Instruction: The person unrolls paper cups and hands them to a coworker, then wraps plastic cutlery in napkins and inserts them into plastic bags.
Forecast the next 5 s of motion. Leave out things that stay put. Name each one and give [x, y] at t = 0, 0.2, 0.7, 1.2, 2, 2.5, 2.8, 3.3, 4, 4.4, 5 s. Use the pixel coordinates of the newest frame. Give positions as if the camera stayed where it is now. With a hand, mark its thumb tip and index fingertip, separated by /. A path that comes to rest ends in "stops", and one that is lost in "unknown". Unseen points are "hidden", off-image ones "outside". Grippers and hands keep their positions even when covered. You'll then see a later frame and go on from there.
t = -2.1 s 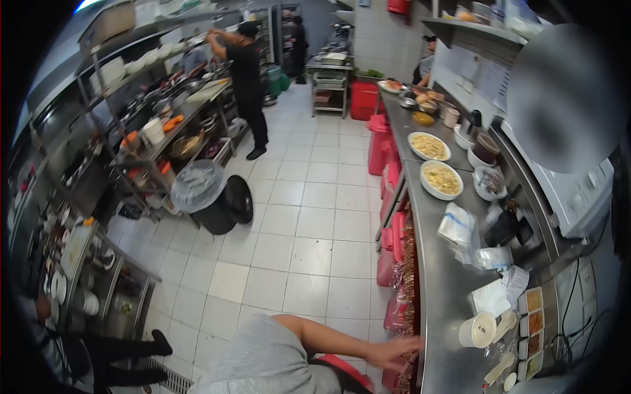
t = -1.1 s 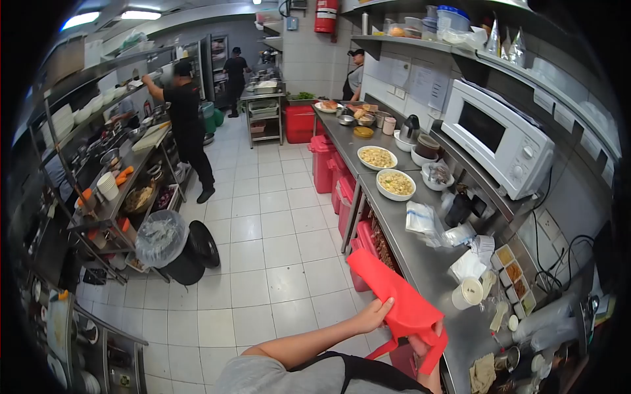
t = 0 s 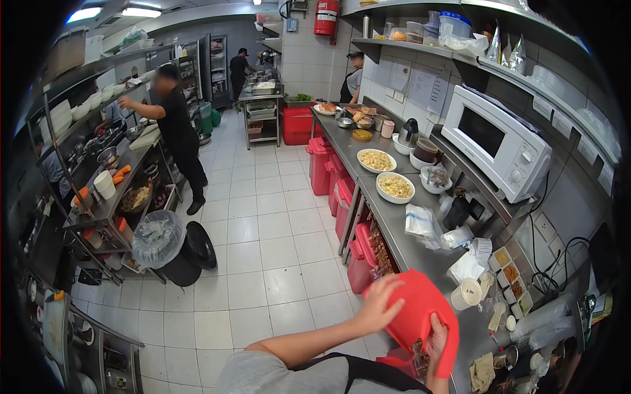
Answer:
red carrier bag: [419, 310] [413, 323] [411, 332] [411, 322] [400, 334] [406, 338] [371, 331] [388, 331] [458, 338] [464, 336] [493, 321]
white lidded paper tub: [467, 295] [467, 295] [467, 295] [467, 295] [467, 295] [467, 295] [467, 295] [424, 313] [435, 328] [467, 340] [468, 326]
left hand: [400, 299]/[397, 281] [414, 322]/[415, 311] [412, 329]/[406, 327] [389, 293]/[386, 294] [403, 311]/[409, 304] [350, 330]/[362, 314] [341, 324]/[352, 313] [360, 321]/[374, 300] [439, 326]/[476, 309] [441, 322]/[463, 308] [461, 312]/[473, 291]
right hand: [435, 314]/[435, 305] [426, 318]/[428, 308] [421, 323]/[418, 315] [443, 331]/[447, 338] [431, 337]/[431, 336] [431, 357]/[437, 355] [473, 303]/[458, 305] [434, 326]/[421, 316] [444, 312]/[447, 294] [480, 339]/[486, 325] [478, 329]/[483, 317]

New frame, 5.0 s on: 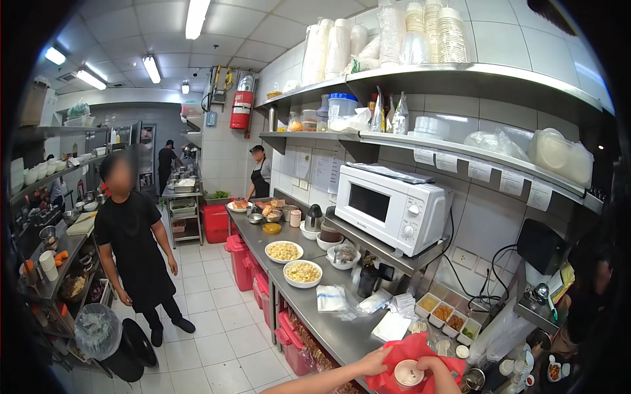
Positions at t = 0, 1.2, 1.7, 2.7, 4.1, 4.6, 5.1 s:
red carrier bag: [422, 362] [401, 371] stops
white paper order ticket: [424, 156] [424, 156] [424, 156] [424, 156] [424, 156] [424, 188] [422, 224]
left hand: [385, 366]/[392, 344] outside outside outside outside unknown
right hand: [422, 372]/[423, 360] outside outside outside [423, 306]/[432, 291] unknown

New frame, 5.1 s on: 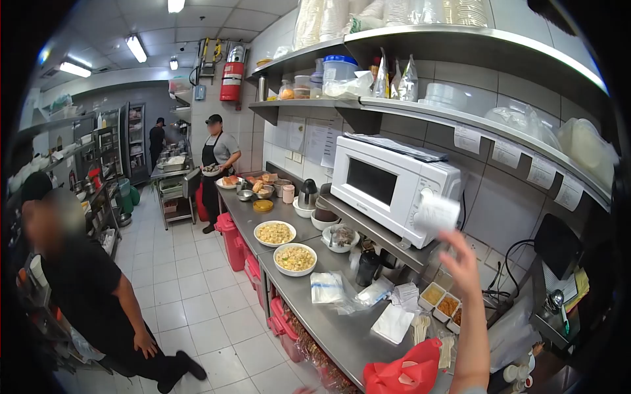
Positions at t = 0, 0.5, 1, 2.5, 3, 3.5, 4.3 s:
red carrier bag: [404, 372] [398, 386] [401, 379] [398, 385] [399, 357] [384, 370] outside
white paper order ticket: [437, 212] [406, 357] hidden hidden hidden hidden hidden
left hand: outside/[314, 391] [375, 388]/[382, 386] [355, 387]/[360, 387] [388, 385]/[396, 369] outside/[378, 380] [357, 381]/[362, 369] outside/[365, 378]
right hand: [440, 258]/[442, 235] [407, 382]/[409, 369] outside/[364, 390] [397, 389]/[410, 361] [386, 371]/[396, 353] [371, 380]/[372, 367] outside/[511, 357]

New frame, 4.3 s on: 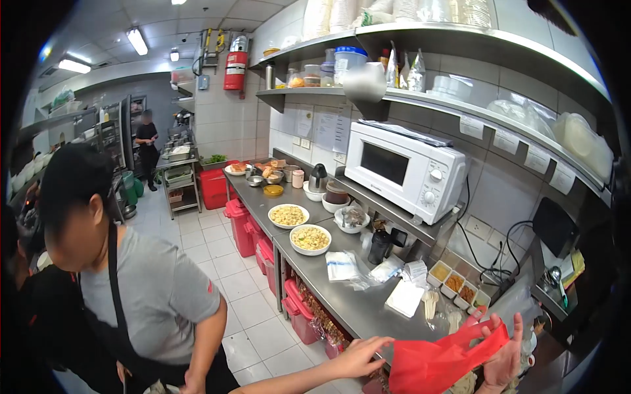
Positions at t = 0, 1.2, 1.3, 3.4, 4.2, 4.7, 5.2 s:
tan cleaning cloth: [461, 377] [461, 377] [461, 377] [412, 336] [361, 314] [355, 311] hidden
left hand: [382, 362]/[392, 340] [407, 384]/[409, 376] [406, 385]/[407, 377] [402, 330]/[405, 323] [351, 302]/[347, 302] [349, 301]/[347, 298] unknown

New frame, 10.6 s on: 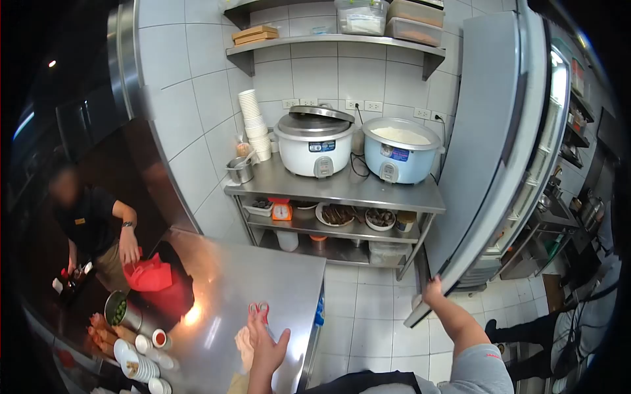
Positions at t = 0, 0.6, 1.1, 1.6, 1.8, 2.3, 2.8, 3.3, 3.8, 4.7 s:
glass refrigerator door: [508, 182] [495, 190] hidden hidden hidden hidden hidden hidden hidden hidden
steel rice cooker lid: [321, 113] [321, 113] [321, 117] [356, 124] [370, 128] [404, 138] [397, 128] [370, 115] stops
left hand: [284, 333]/[259, 313] [262, 280]/[244, 275] [296, 239]/[290, 236] unknown
right hand: [423, 295]/[425, 291] [405, 282]/[403, 284] [328, 97]/[327, 98] unknown

